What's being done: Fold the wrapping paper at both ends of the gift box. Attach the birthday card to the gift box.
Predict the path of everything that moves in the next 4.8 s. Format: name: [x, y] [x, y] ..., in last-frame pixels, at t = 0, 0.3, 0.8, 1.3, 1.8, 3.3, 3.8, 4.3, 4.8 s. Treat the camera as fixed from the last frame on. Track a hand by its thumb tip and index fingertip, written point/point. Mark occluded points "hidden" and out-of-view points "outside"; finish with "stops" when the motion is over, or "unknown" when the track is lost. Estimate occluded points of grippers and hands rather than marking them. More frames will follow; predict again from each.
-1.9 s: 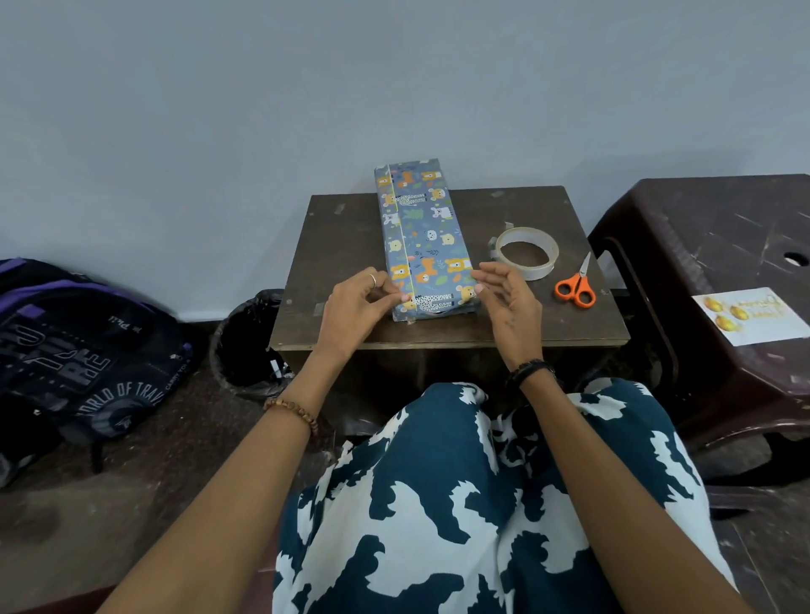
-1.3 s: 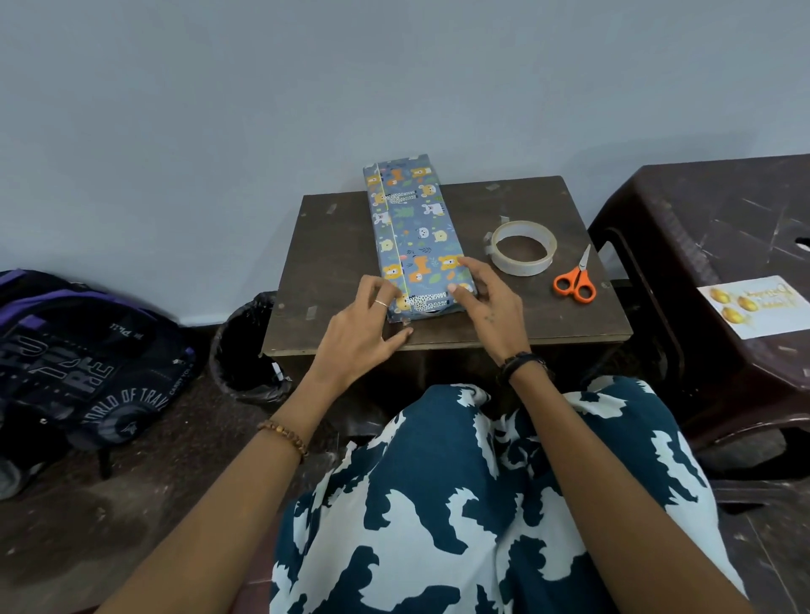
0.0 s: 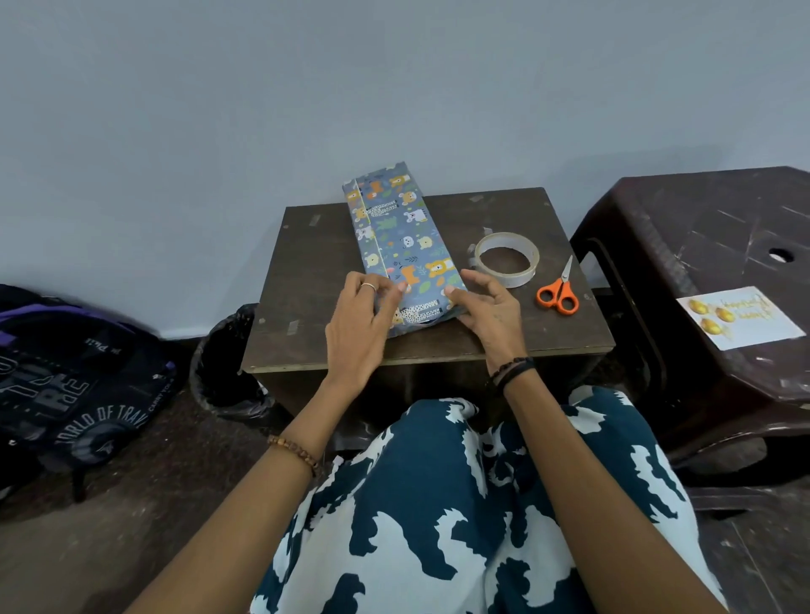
gift box wrapped in blue animal-print paper: [402, 246] [404, 230] [418, 237] [510, 219] [405, 263] [387, 292] stops
white birthday card with gold balloons: [739, 318] [739, 318] [739, 318] [739, 318] [739, 318] [739, 318] [751, 313] [644, 276] [480, 262]
left hand: [400, 281]/[395, 291] [406, 207]/[416, 228] [390, 246]/[413, 253] [383, 239]/[317, 195] [351, 283]/[268, 311] [620, 274]/[639, 265] [697, 304]/[670, 294] [588, 278]/[586, 271] [431, 259]/[430, 254]
right hand: [439, 287]/[454, 274] [425, 287]/[451, 243] [483, 215]/[523, 196] [528, 213]/[552, 205] [477, 286]/[465, 279] [645, 268]/[642, 265] [704, 323]/[721, 308] [684, 279]/[720, 266] [522, 262]/[517, 248]

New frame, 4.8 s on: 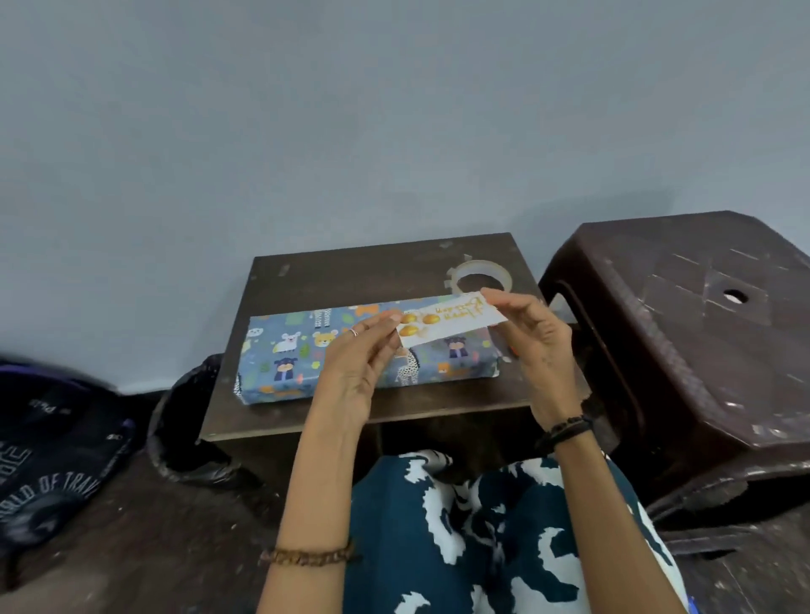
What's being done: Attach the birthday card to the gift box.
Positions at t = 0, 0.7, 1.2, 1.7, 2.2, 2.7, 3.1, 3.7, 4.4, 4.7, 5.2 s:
white birthday card with gold balloons: [448, 318] [387, 336] [400, 338] [402, 331] [401, 331] [399, 332] [395, 334] [393, 335] [395, 333] [391, 331] [386, 325]
roll of clear tape: [481, 279] [481, 279] [461, 272] [474, 261] [473, 257] [472, 257] [462, 257] stops
small piece of clear tape: hidden hidden hidden hidden hidden hidden [463, 262] [396, 333] [398, 330] [394, 334] [397, 325]
left hand: [398, 316]/[397, 310] [351, 339]/[352, 337] [385, 334]/[385, 329] [387, 329]/[389, 328] [387, 331]/[389, 326] [385, 330]/[386, 326] [377, 333]/[372, 311] [393, 333]/[334, 293] [376, 321]/[381, 314] [374, 319]/[378, 309] [396, 322]/[379, 306]
right hand: [490, 315]/[484, 302] [432, 324]/[433, 320] [466, 269]/[451, 268] [467, 273]/[457, 270] [467, 268]/[472, 265] [476, 273]/[477, 282] [465, 259]/[467, 259] [400, 322]/[400, 323] stops

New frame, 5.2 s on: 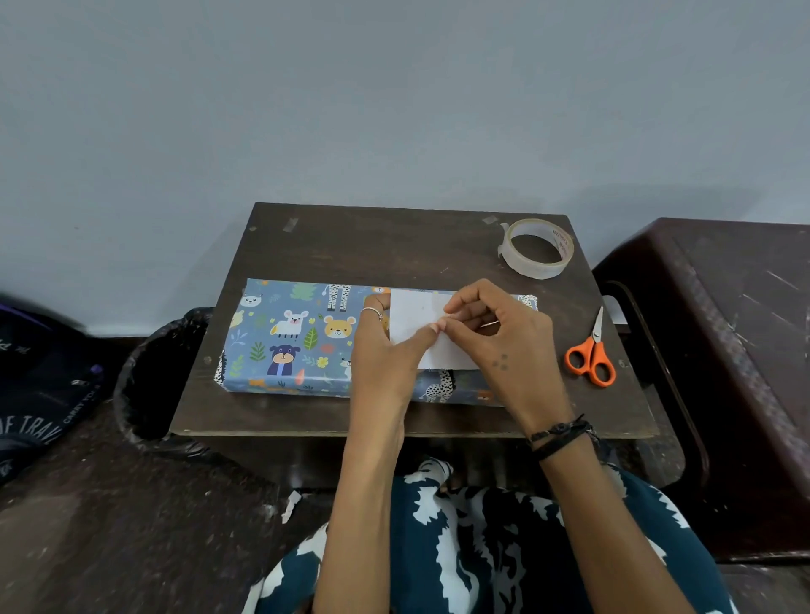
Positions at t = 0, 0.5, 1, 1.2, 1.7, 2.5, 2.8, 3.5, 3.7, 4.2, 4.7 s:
white birthday card with gold balloons: [430, 325] [428, 325] [420, 320] [417, 318] [456, 277] [403, 308] [401, 320] [396, 325] [395, 324] [399, 330] [393, 331]
small piece of clear tape: [439, 324] [437, 320] [427, 318] [421, 321] hidden hidden hidden hidden hidden hidden hidden
left hand: [438, 319]/[420, 297] [437, 313]/[409, 292] [426, 309]/[402, 292] [397, 294]/[400, 289] [424, 270]/[448, 260] [398, 304]/[353, 271] [399, 312]/[349, 274] [384, 318]/[350, 271] [383, 320]/[345, 259] [385, 324]/[384, 287] [392, 337]/[393, 300]
right hand: [441, 319]/[444, 314] [441, 310]/[443, 303] [435, 310]/[437, 317] [421, 318]/[423, 319] [471, 282]/[455, 298] [428, 308]/[412, 309] [419, 325]/[406, 337] [413, 328]/[433, 306] [414, 326]/[431, 304] [414, 320]/[453, 287] [406, 385]/[395, 339]

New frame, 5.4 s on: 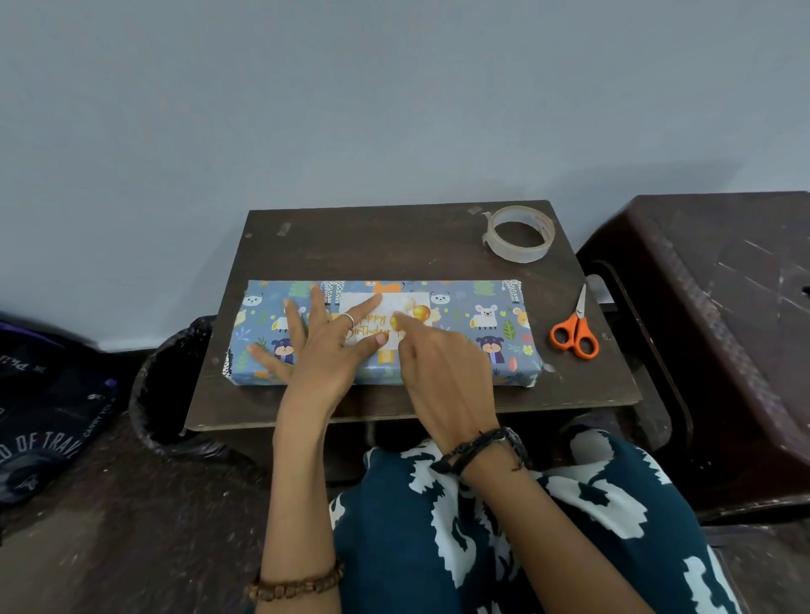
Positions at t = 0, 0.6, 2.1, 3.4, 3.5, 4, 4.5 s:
gift box wrapped in blue animal-print paper: [382, 337] [382, 337] [524, 137] [439, 35] [442, 34] [454, 39] [438, 43]
left hand: [382, 325]/[376, 288] [487, 421]/[529, 346] [556, 235]/[564, 53] [478, 67]/outside [474, 69]/outside [482, 98]/outside [470, 98]/outside
right hand: [409, 347]/[401, 318] [544, 351]/[540, 338] [611, 98]/[588, 56] [501, 233]/[486, 207] [501, 237]/[484, 212] [509, 233]/[506, 228] [498, 260]/[497, 244]

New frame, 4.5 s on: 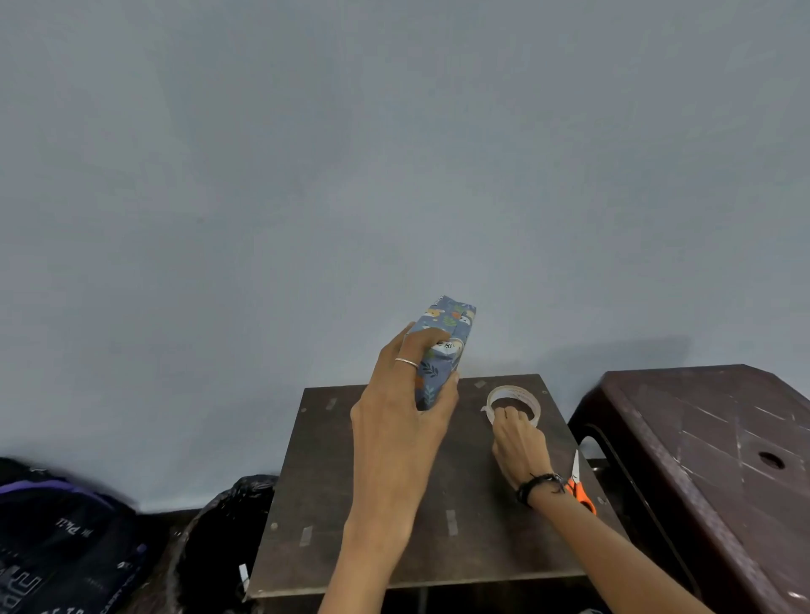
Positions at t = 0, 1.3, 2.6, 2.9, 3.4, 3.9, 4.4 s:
gift box wrapped in blue animal-print paper: [442, 346] [438, 365] [437, 375] [436, 365] [435, 358] [445, 363] [474, 438]
left hand: [459, 378]/[442, 336] [459, 396]/[431, 346] [468, 400]/[444, 361] [458, 396]/[437, 334] [446, 392]/[442, 351] [473, 407]/[455, 374] [428, 506]/[360, 455]
right hand: [500, 431]/[499, 417] [434, 326]/[438, 333] [428, 346]/[438, 337] [429, 342]/[440, 300] [433, 316]/[446, 298] [445, 319]/[462, 315] [551, 358]/[588, 334]

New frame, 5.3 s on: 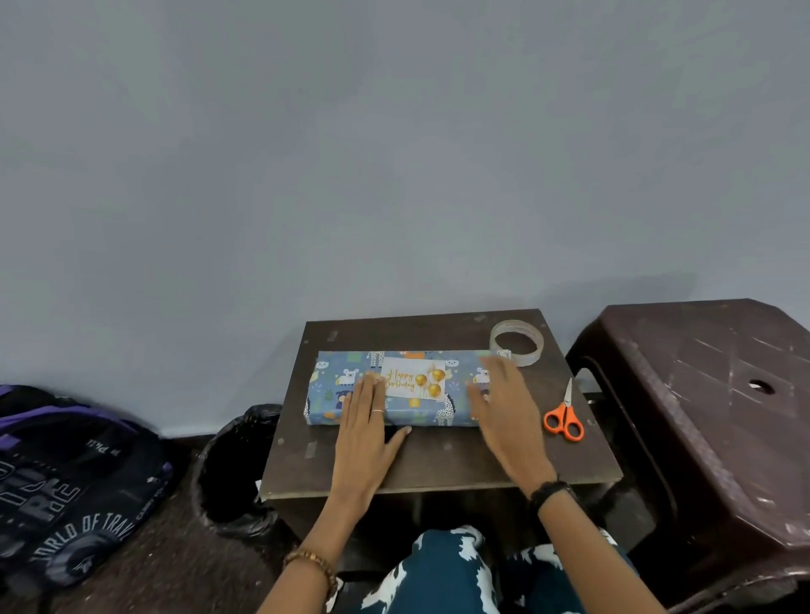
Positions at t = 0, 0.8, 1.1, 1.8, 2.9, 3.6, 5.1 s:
roll of clear tape: [516, 342] [516, 342] [516, 342] [516, 342] [516, 342] [525, 338] [698, 364]
orange-handled scissors: [564, 417] [564, 417] [564, 417] [568, 414] [745, 436] stops
left hand: [408, 422]/[380, 384] [409, 414]/[389, 366] [405, 417]/[389, 364] [552, 426]/[556, 403] [705, 418]/[716, 404] [503, 336]/[499, 339] [482, 366]/[483, 347]
right hand: [473, 380]/[477, 358] [423, 403]/[423, 392] [420, 424]/[421, 398] [581, 416]/[583, 407] [741, 445]/[750, 433] [540, 339]/[540, 345] [517, 364]/[530, 353]

